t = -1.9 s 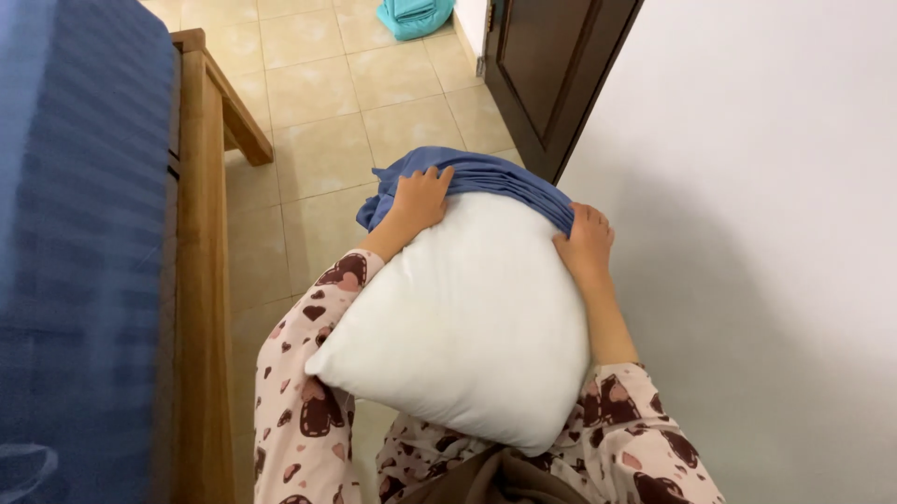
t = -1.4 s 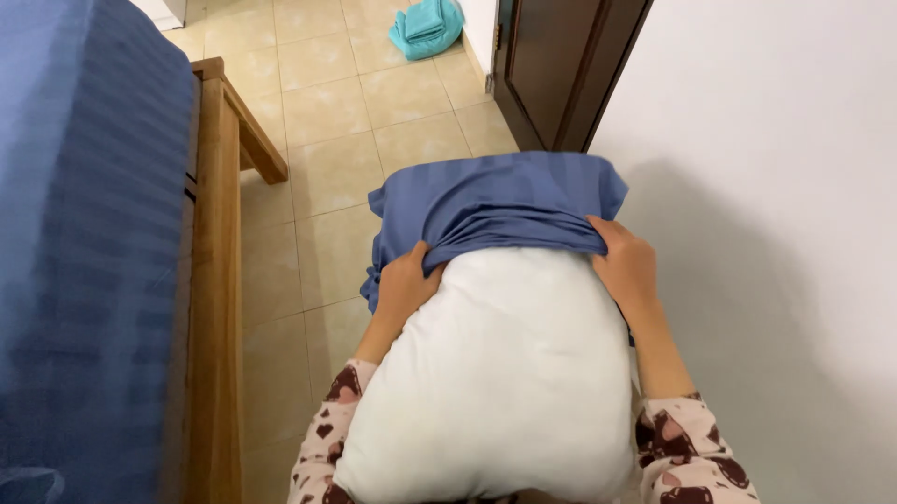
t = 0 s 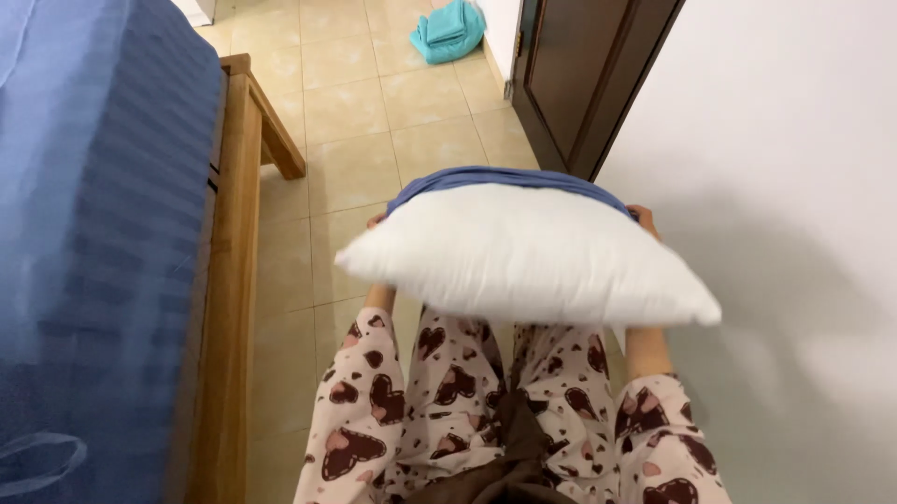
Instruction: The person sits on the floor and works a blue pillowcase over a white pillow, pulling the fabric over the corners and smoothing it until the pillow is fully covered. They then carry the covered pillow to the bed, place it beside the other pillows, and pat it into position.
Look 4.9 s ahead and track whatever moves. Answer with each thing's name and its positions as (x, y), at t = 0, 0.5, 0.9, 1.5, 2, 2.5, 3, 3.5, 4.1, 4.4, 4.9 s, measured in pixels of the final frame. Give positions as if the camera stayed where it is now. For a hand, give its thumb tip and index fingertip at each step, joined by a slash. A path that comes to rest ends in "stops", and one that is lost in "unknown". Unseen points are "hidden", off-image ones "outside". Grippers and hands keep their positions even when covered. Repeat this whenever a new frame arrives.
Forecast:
white pillow: (519, 255) (529, 212) (523, 246) (520, 180) (529, 250) (538, 329) (549, 418) (517, 392) (516, 384) (517, 407) (505, 402)
blue striped pillowcase: (505, 178) (523, 312) (515, 302) (515, 218) (524, 317) (561, 367) (561, 354) (543, 331) (542, 327) (540, 342) (530, 346)
left hand: (406, 229)/(394, 215) (417, 235)/(403, 226) (423, 235)/(421, 235) (357, 171)/(354, 184) (416, 395)/(405, 346) (430, 440)/(443, 420) (512, 445)/(512, 358) (509, 362)/(513, 353) (505, 350)/(509, 342) (523, 383)/(527, 368) (467, 457)/(477, 445)
right hand: (614, 223)/(621, 209) (636, 222)/(642, 220) (627, 224)/(627, 221) (694, 177)/(691, 168) (674, 415)/(677, 400) outside/(775, 492) (651, 412)/(658, 387) (539, 427)/(538, 416) (524, 458)/(540, 449) (500, 469)/(506, 460) (494, 457)/(496, 447)

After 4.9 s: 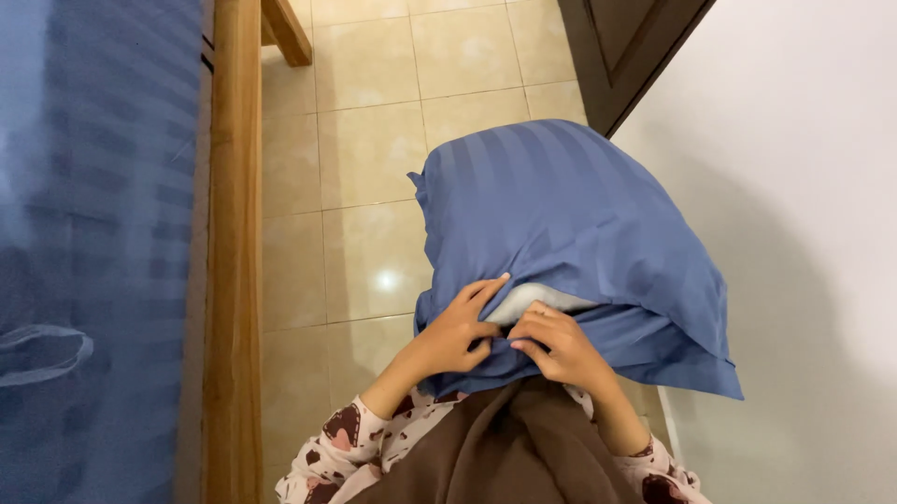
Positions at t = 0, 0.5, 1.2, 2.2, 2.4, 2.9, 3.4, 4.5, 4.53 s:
white pillow: (530, 298) (490, 327) (580, 304) (575, 294) (592, 300) hidden hidden hidden hidden
blue striped pillowcase: (563, 245) (542, 248) (556, 250) (535, 234) (543, 240) (546, 239) (539, 236) (558, 220) (557, 221)
left hand: (486, 345)/(496, 335) (442, 375)/(440, 365) (491, 274)/(485, 269) (586, 249)/(589, 239) (623, 277)/(637, 240) (608, 309)/(579, 290) (619, 207)/(628, 225) (552, 163)/(552, 152) (554, 165)/(552, 156)
right hand: (512, 346)/(516, 338) (502, 326)/(500, 313) (522, 325)/(516, 318) (616, 344)/(635, 334) (657, 349)/(678, 341) (723, 313)/(729, 310) (571, 291)/(593, 268) (647, 225)/(652, 205) (645, 224)/(652, 201)

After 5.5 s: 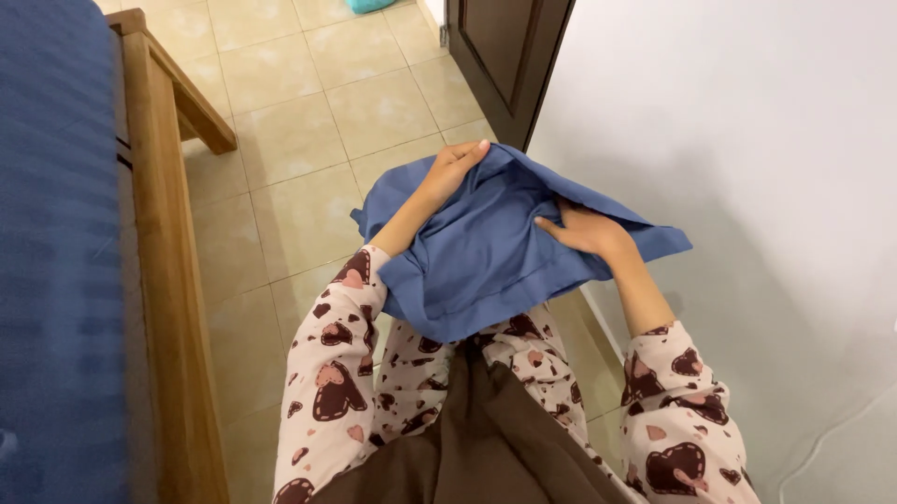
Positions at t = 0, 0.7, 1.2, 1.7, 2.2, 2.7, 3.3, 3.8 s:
blue striped pillowcase: (484, 235) (494, 242) (477, 238) (479, 240) (472, 262) (478, 247) (466, 242) (443, 242)
left hand: (483, 143)/(497, 156) (452, 196)/(448, 191) (399, 242)/(395, 230) (393, 265)/(394, 245) (402, 350)/(391, 320) (408, 305)/(415, 276) (445, 390)/(458, 376) (335, 193)/(347, 183)
right hand: (540, 221)/(554, 187) (444, 272)/(444, 240) (453, 270)/(460, 245) (613, 236)/(605, 216) (688, 322)/(681, 320) (638, 338)/(636, 336) (530, 151)/(568, 129) (511, 199)/(532, 187)

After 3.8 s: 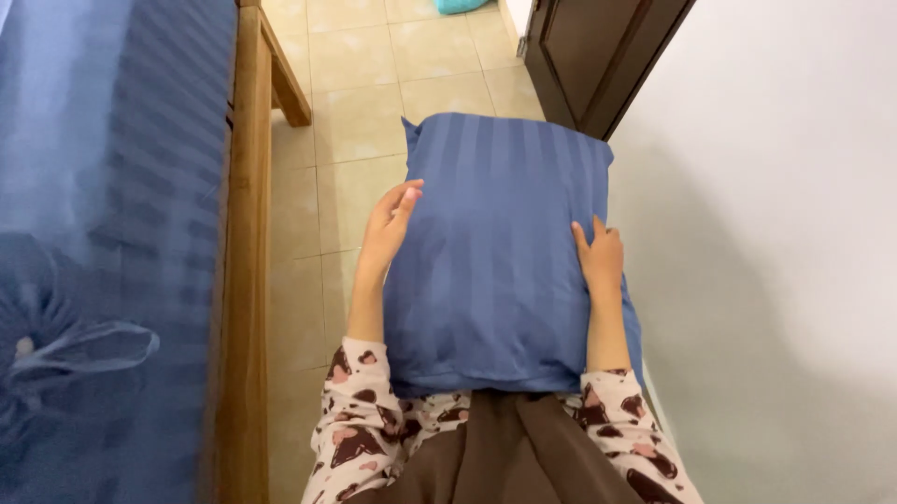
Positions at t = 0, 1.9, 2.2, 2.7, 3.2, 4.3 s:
blue striped pillowcase: (502, 255) outside outside outside outside outside
left hand: (412, 191)/(422, 183) outside outside outside outside outside
right hand: (573, 223)/(594, 215) outside outside outside outside outside

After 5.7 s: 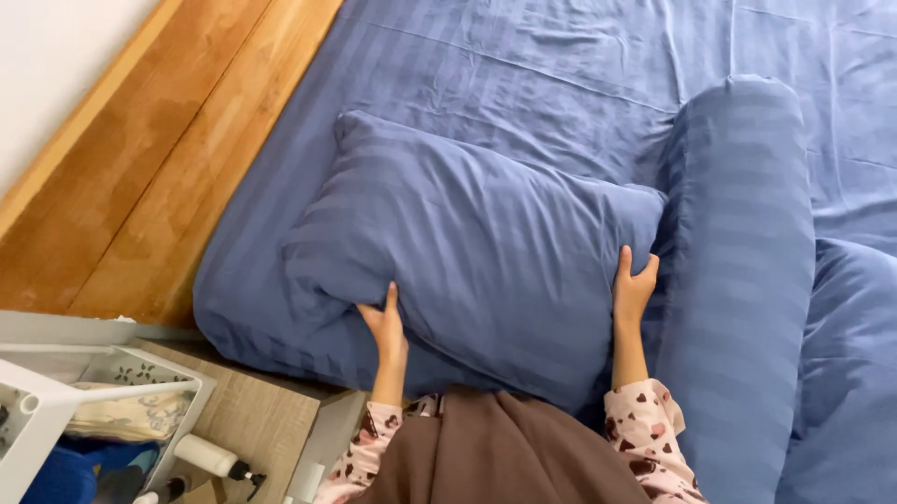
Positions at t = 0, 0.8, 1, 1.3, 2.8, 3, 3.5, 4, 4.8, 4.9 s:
blue striped pillow: (476, 259) (382, 171) (382, 171) (354, 153) (354, 167) stops
blue striped bolster: (736, 280) (736, 280) (736, 280) (736, 280) (716, 253) (703, 238) (696, 141) (536, 13) (503, 13) (503, 13)
left hand: (391, 285)/(358, 282) (269, 167)/(248, 147) (246, 213)/(210, 224) (242, 184)/(211, 174) (376, 177)/(326, 152) (402, 133)/(372, 104) (410, 138)/(384, 111) (408, 132)/(382, 105) (413, 155)/(389, 129) (417, 166)/(396, 142)
right hand: (624, 248)/(635, 252) (467, 246)/(464, 237) (460, 211)/(480, 185) (397, 185)/(436, 156) (734, 254)/(741, 257) (706, 243)/(710, 248) (690, 134)/(692, 143) (504, 8)/outside (607, 364)/(621, 343) (683, 415)/(721, 406)

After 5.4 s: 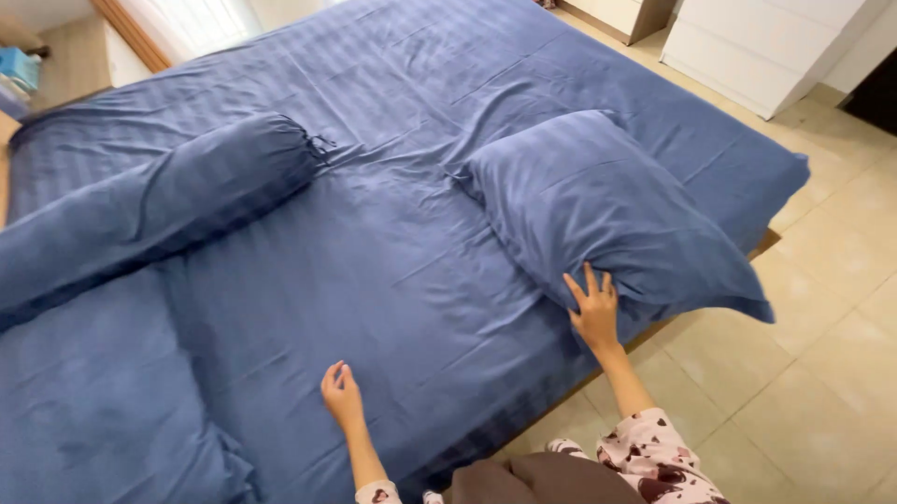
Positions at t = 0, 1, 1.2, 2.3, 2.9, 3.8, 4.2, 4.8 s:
blue striped pillowcase: (605, 217) (611, 186) (701, 138) (834, 36) outside outside outside outside
left hand: (346, 369)/(340, 365) (620, 168)/(591, 156) (741, 118)/(706, 104) (799, 29)/(783, 27) outside outside outside outside
right hand: (571, 310)/(568, 274) (712, 178)/(693, 176) (792, 153)/(785, 138) outside outside outside outside outside

